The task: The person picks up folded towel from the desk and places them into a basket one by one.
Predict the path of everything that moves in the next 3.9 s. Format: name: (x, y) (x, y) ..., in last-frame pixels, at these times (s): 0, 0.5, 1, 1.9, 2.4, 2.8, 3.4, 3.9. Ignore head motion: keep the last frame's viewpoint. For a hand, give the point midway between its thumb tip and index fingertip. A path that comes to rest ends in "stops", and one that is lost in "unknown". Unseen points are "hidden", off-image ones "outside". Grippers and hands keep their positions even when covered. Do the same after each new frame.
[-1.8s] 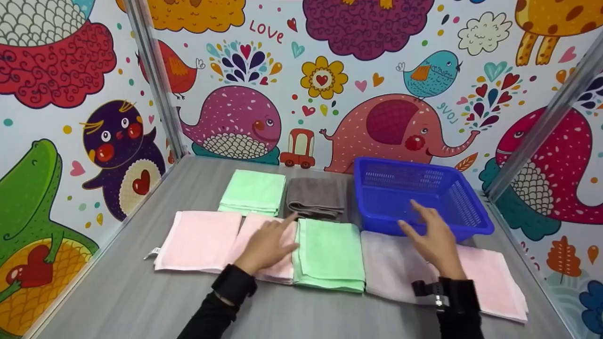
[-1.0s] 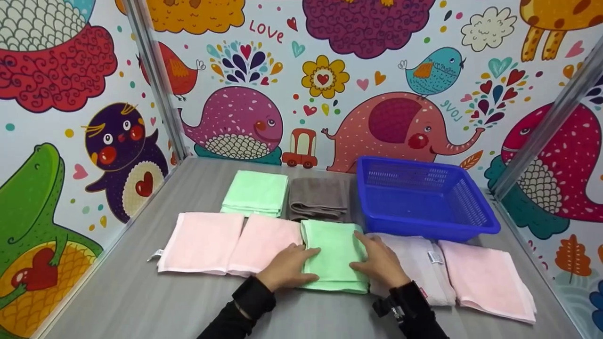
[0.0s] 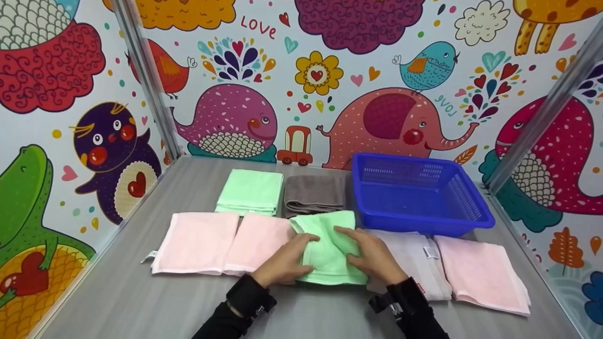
light green folded towel: (329, 248) (345, 217) (377, 182) (388, 189) (385, 194) stops
left hand: (316, 257) (334, 223) (365, 190) (379, 202) (376, 205) (376, 204) (381, 198) (318, 212)
right hand: (342, 246) (358, 217) (392, 183) (397, 194) (400, 208) (401, 210) (402, 188) (392, 211)

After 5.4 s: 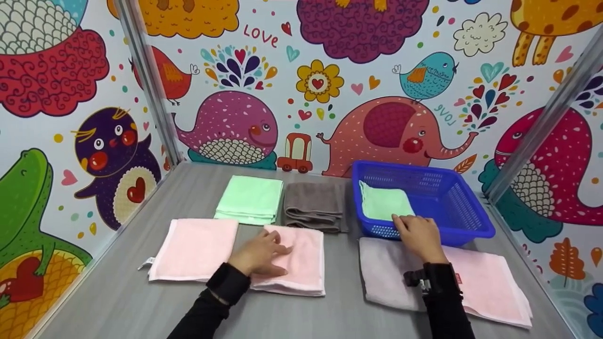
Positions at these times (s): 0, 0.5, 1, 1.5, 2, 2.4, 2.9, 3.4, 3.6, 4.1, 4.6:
pink folded towel: (290, 260) (321, 266) (321, 266) (321, 264) (321, 263) (320, 238) (334, 201) (352, 186) (368, 183) (395, 188) (390, 198)
left hand: (288, 265) (318, 270) (305, 257) (306, 263) (307, 264) (305, 235) (315, 205) (335, 193) (349, 191) (375, 194) (377, 204)
right hand: (395, 228) (396, 229) (348, 235) (334, 261) (331, 261) (332, 239) (344, 198) (367, 191) (384, 189) (414, 195) (407, 206)

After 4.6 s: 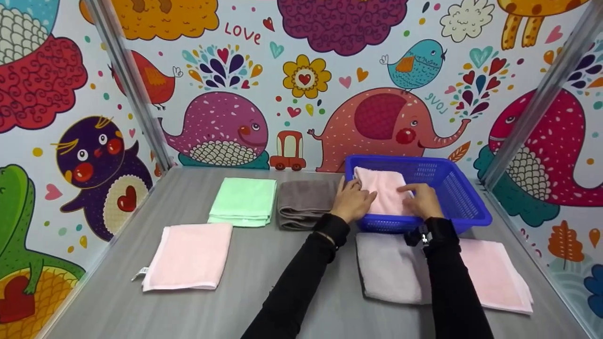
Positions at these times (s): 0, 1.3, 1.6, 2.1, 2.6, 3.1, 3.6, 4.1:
pink folded towel with tag: (188, 256) (188, 256) (188, 256) (188, 256) (191, 257) (218, 262) (297, 269) (309, 270)
left hand: (372, 198) (374, 199) (366, 200) (285, 231) (182, 251) (212, 258) (290, 263) (297, 262)
right hand: (402, 199) (401, 199) (403, 195) (395, 215) (398, 218) (398, 218) (398, 218) (373, 212)

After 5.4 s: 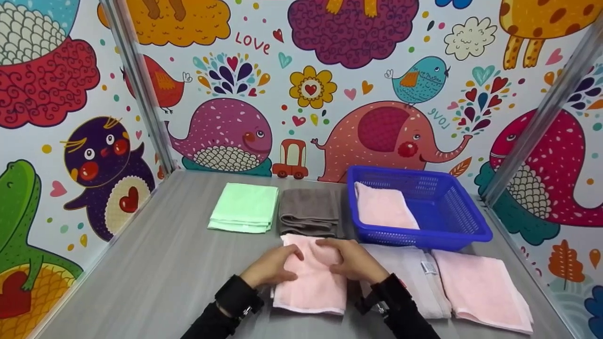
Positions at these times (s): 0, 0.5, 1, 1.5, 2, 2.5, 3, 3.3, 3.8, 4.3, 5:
pink folded towel with tag: (312, 275) (320, 235) (349, 213) (371, 202) (379, 195) (381, 203) stops
left hand: (298, 273) (303, 236) (331, 222) (348, 209) (363, 205) (374, 223) (374, 225) (375, 226) (343, 207) (309, 219) (307, 235)
right hand: (324, 258) (346, 218) (375, 203) (396, 204) (401, 201) (398, 212) (391, 220) stops

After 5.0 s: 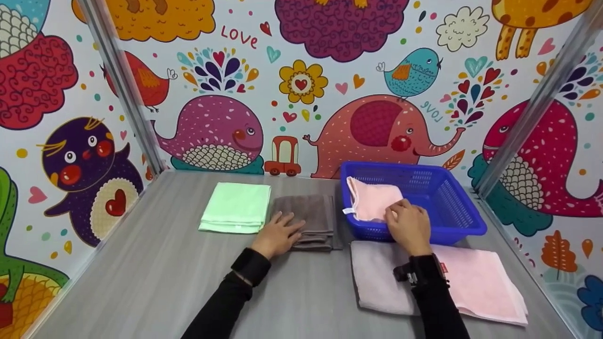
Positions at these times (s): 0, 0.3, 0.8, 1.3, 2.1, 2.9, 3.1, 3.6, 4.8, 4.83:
gray-brown folded towel: (306, 221) (306, 238) (309, 261) (310, 273) (307, 274) (307, 275) (307, 270) (309, 250) (347, 218) (349, 217)
left hand: (301, 234) (302, 250) (302, 273) (300, 275) (289, 272) (291, 271) (291, 265) (292, 249) (330, 224) (332, 223)
right hand: (387, 214) (388, 214) (387, 214) (354, 216) (321, 259) (320, 256) (322, 248) (331, 225) (372, 194) (374, 193)

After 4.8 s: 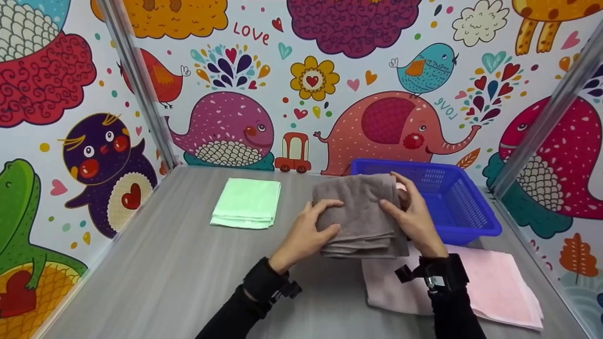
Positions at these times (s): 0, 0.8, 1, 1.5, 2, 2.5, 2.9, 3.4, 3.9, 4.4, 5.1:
gray-brown folded towel: (359, 215) (383, 192) (388, 187) (386, 186) (388, 189) (389, 194) (391, 196) stops
left hand: (341, 220) (365, 201) (368, 198) (367, 199) (370, 212) (376, 218) (378, 225) (378, 223) (373, 221) (299, 201) (240, 217)
right hand: (385, 191) (413, 189) (420, 186) (415, 190) (413, 198) (409, 205) (408, 210) (408, 209) (423, 205) (490, 216) (492, 219)

